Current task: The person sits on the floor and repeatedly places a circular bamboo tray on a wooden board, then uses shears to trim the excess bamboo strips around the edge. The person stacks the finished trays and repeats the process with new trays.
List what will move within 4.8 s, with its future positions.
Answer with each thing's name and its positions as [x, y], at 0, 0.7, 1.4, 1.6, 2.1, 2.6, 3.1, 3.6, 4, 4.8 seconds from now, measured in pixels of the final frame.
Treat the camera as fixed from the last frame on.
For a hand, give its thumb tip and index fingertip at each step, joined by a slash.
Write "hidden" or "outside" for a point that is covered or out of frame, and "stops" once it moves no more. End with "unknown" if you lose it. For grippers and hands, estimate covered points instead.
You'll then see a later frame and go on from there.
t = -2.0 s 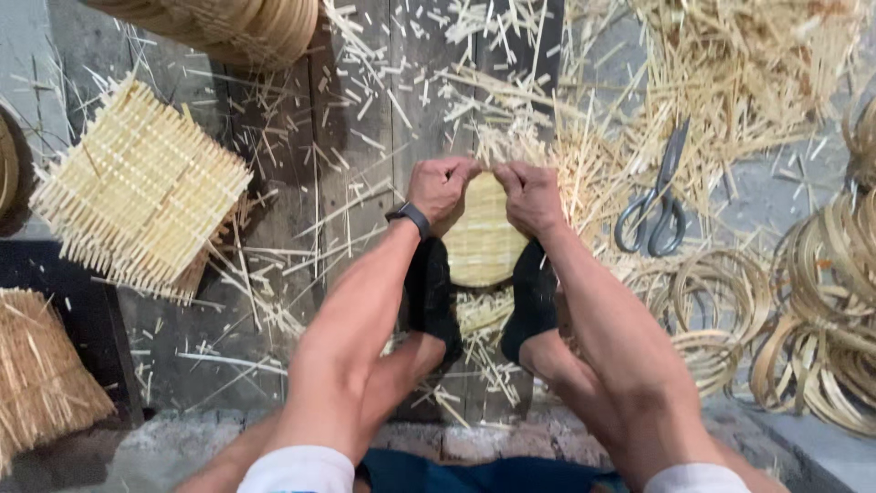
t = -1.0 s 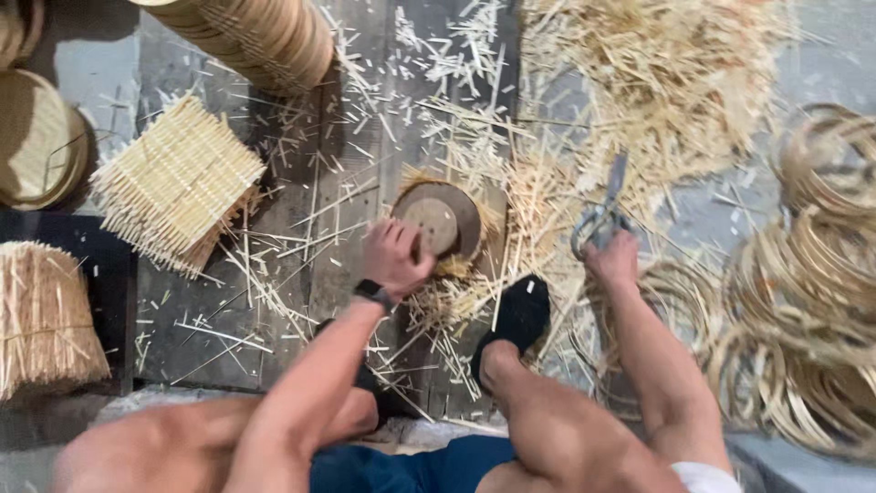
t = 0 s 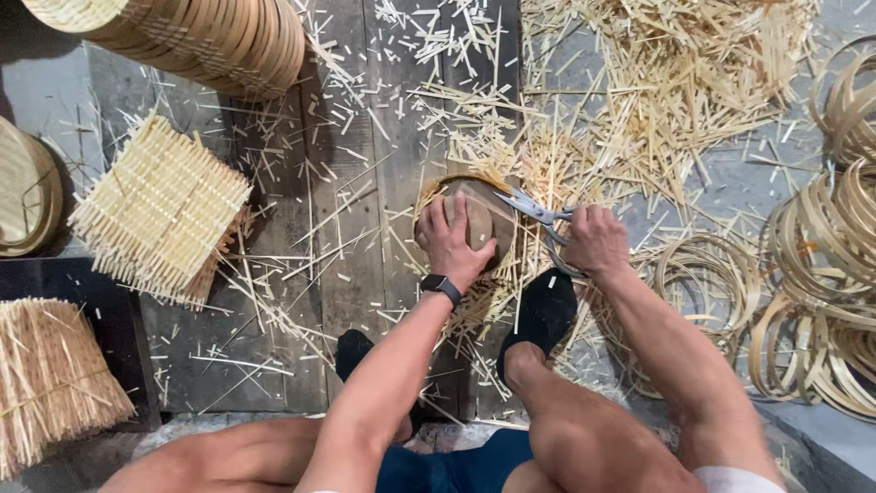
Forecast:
grey metal shears: [542, 218] [529, 204] [546, 205] [546, 203] [545, 201] [539, 200] [521, 200] [518, 196] [609, 163] [623, 170]
round wooden mold with knob: [468, 225] [474, 232] [471, 222] [469, 222] [465, 225] [464, 225] [466, 226] [467, 228] [462, 225] [479, 243]
round woven bamboo tray: [468, 222] [474, 229] [471, 222] [469, 222] [465, 225] [464, 225] [466, 226] [467, 228] [462, 225] [479, 240]
left hand: [493, 241]/[461, 192] [485, 258]/[490, 201] [486, 250]/[477, 184] [478, 257]/[486, 190] [495, 261]/[472, 194] [476, 269]/[489, 205] [490, 258]/[484, 198] [474, 273]/[492, 218] [488, 255]/[472, 199] [483, 201]/[472, 186]
right hand: [565, 227]/[581, 220] [544, 219]/[573, 201] [557, 208]/[582, 196] [555, 211]/[583, 201] [555, 212]/[582, 199] [561, 213]/[584, 197] [539, 218]/[570, 194] [540, 210]/[568, 191] [604, 188]/[635, 187] [509, 213]/[516, 210]

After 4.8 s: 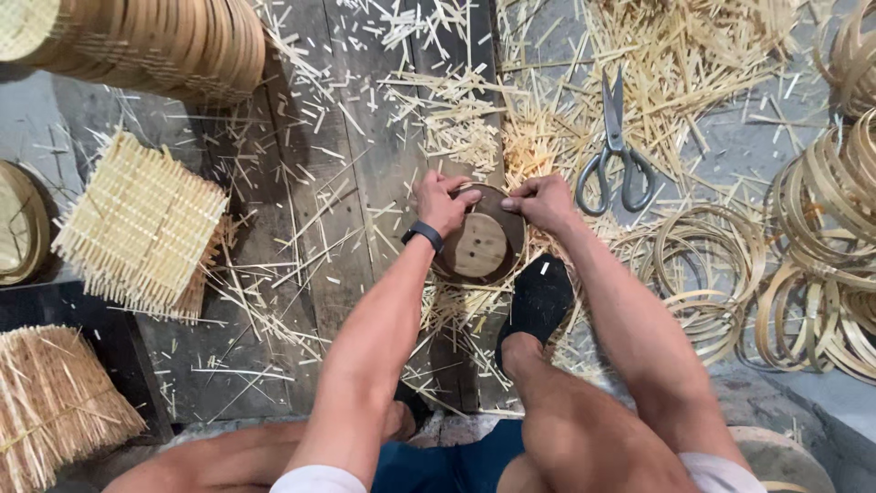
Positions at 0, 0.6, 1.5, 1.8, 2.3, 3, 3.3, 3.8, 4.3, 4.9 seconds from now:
round wooden mold with knob: [476, 237] [473, 238] [475, 231] [484, 240] [545, 225] [585, 219] [582, 222] [562, 217] [440, 214] [436, 217]
round woven bamboo tray: [476, 234] [474, 234] [465, 203] [476, 211] [417, 212] [430, 159] outside outside [64, 16] [64, 16]
left hand: [477, 194]/[465, 179] [431, 235]/[425, 230] [439, 255]/[434, 236] [471, 225]/[463, 201] [358, 202]/[377, 201] [375, 219]/[393, 212] outside [97, 17]/outside [405, 203]/[406, 190] [219, 238]/[185, 217]
right hand: [504, 204]/[512, 199] [518, 233]/[519, 234] [509, 235]/[519, 228] [459, 257]/[499, 218] [558, 245]/[553, 201] [605, 227]/[608, 199] [603, 232]/[601, 207] [583, 229]/[580, 197] [492, 210]/[497, 220] [531, 222]/[524, 230]

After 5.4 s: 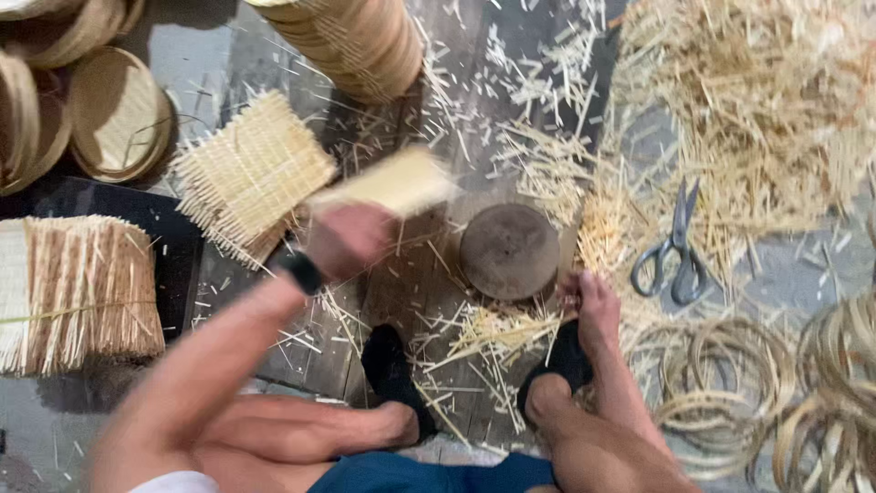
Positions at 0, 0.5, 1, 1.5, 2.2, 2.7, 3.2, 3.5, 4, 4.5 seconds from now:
square woven bamboo mat: [383, 188] [535, 255] [273, 167] [284, 236] stops
square woven bamboo mat: [386, 192] [544, 285] [518, 259] [522, 258] [547, 254] stops
thin bamboo hoop: hidden hidden hidden hidden hidden [719, 415] [705, 410] [616, 372] [592, 394] [603, 206]
left hand: [385, 220]/[382, 217] [499, 312]/[506, 295] [261, 217]/[263, 205] [472, 253]/[462, 240] [439, 234]/[422, 216] [474, 218]/[462, 197] [605, 207]/[624, 210] [581, 254]/[580, 275] [559, 209]/[549, 286] [526, 202]/[547, 216]
right hand: [587, 273]/[569, 275] [610, 273]/[584, 267] [567, 266]/[567, 269] [567, 274]/[579, 265] [715, 375]/[729, 379] [735, 390]/[744, 393] [639, 370]/[665, 342] [624, 276]/[628, 271] [560, 293]/[574, 290] [674, 225]/[660, 210]

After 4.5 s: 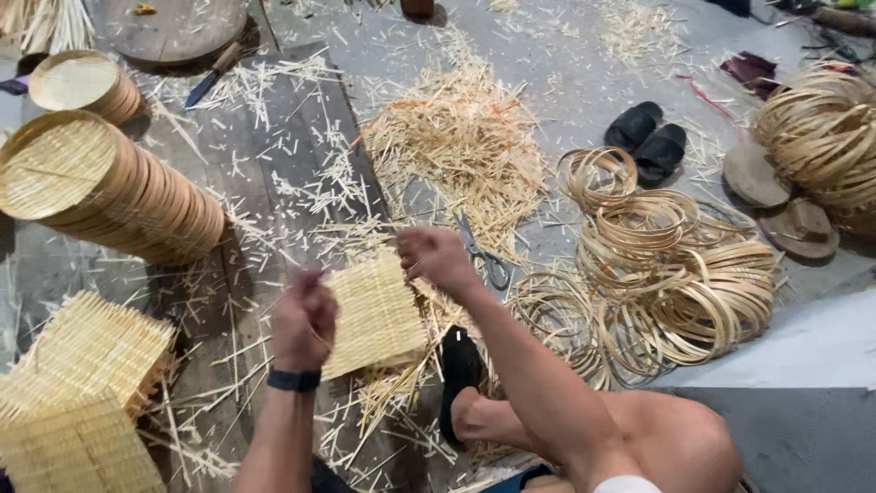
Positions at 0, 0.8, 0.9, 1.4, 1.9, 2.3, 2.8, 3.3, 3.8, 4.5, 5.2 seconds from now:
thin bamboo hoop: [359, 253] [360, 293] [361, 296] [367, 308] [373, 330] stops
left hand: [306, 276]/[329, 279] [295, 280]/[293, 306] [291, 282]/[291, 310] [316, 318]/[313, 315] [328, 341]/[323, 334] [332, 339]/[325, 335] [392, 300]/[404, 285] [390, 297]/[412, 287] [396, 289]/[408, 280] [405, 291]/[415, 286] [402, 296]/[416, 294]
right hand: [404, 242]/[396, 239] [416, 251]/[426, 282] [419, 250]/[430, 283] [412, 286]/[414, 280] [413, 313]/[418, 306] [414, 308]/[429, 291] [414, 327]/[422, 321] [405, 339]/[427, 328] [407, 339]/[424, 327] [412, 338]/[431, 318] [417, 327]/[423, 314]

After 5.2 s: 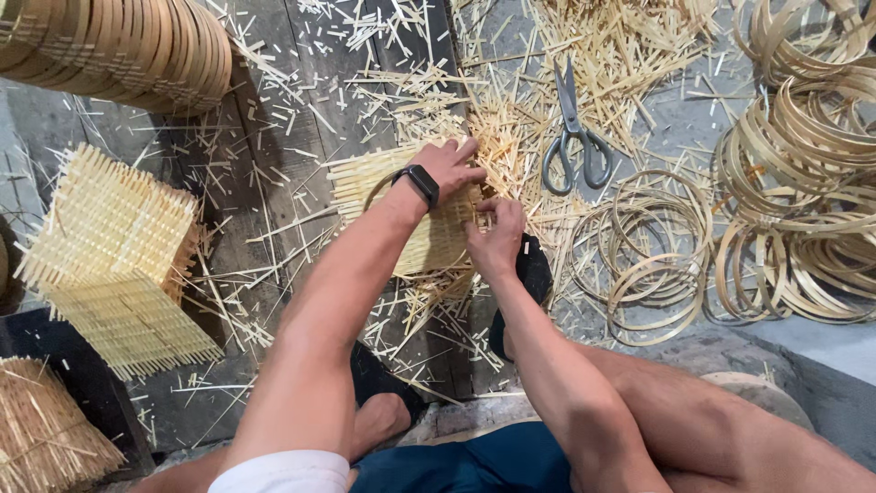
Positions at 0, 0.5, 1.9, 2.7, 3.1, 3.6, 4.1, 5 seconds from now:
square woven bamboo mat: [408, 210] [408, 210] [408, 210] [408, 210] [408, 210] [408, 210] [408, 210] [420, 192]
thin bamboo hoop: [420, 216] [422, 213] [417, 229] [418, 213] [416, 208] [419, 210] [414, 204] [418, 193]
left hand: [459, 177]/[477, 176] [461, 180]/[476, 176] [376, 213]/[350, 201] [364, 217]/[358, 211] [360, 206]/[353, 212] [365, 205]/[358, 212] [362, 210]/[356, 206] [397, 147]/[397, 147]
right hand: [471, 225]/[483, 211] [469, 224]/[481, 203] [464, 206]/[470, 207] [468, 190]/[476, 188] [466, 195]/[473, 186] [468, 191]/[472, 187] [466, 187]/[472, 179] [402, 260]/[392, 212]

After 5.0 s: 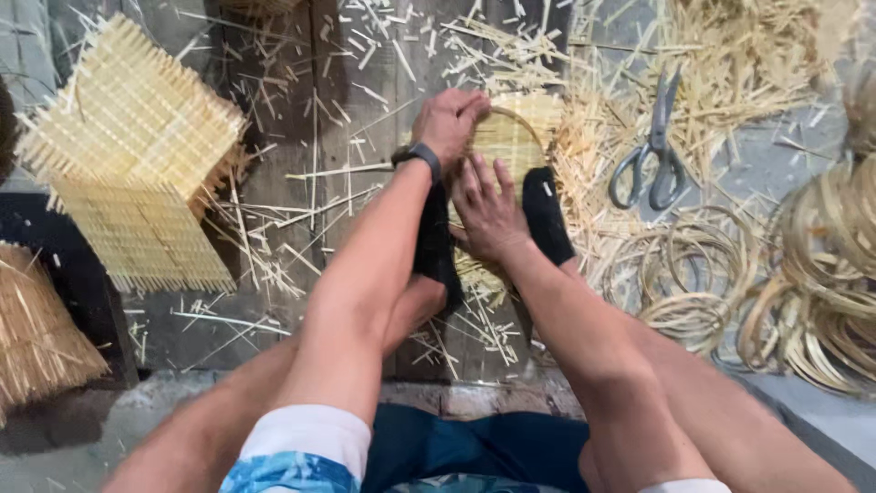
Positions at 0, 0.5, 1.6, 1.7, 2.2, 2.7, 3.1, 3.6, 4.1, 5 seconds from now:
grey metal shears: [656, 147] [656, 147] [656, 147] [656, 147] [665, 191] [587, 236] [567, 198] [578, 190] [573, 186] [553, 180]
round wooden mold with knob: hidden hidden [466, 189] [463, 198] [477, 203] [483, 201] [497, 208] [492, 205] [490, 207] [485, 210]
square woven bamboo mat: [495, 167] [486, 174] [472, 187] [468, 196] [481, 202] [486, 200] [498, 205] [493, 203] [491, 205] [483, 209]
left hand: [484, 109]/[481, 108] [480, 107]/[485, 107] [446, 255]/[461, 236] [467, 241]/[450, 207] [500, 228]/[487, 159] [501, 231]/[485, 169] [527, 233]/[506, 180] [513, 237]/[505, 175] [521, 232]/[506, 168] [495, 250]/[505, 183]
right hand: [451, 233]/[456, 181] [489, 156]/[490, 127] [640, 201]/[650, 193] [620, 194]/[651, 176] [622, 214]/[629, 218] [559, 249]/[570, 268] [573, 209]/[609, 207] [581, 205]/[611, 195] [577, 204]/[609, 177] [580, 183]/[596, 189]

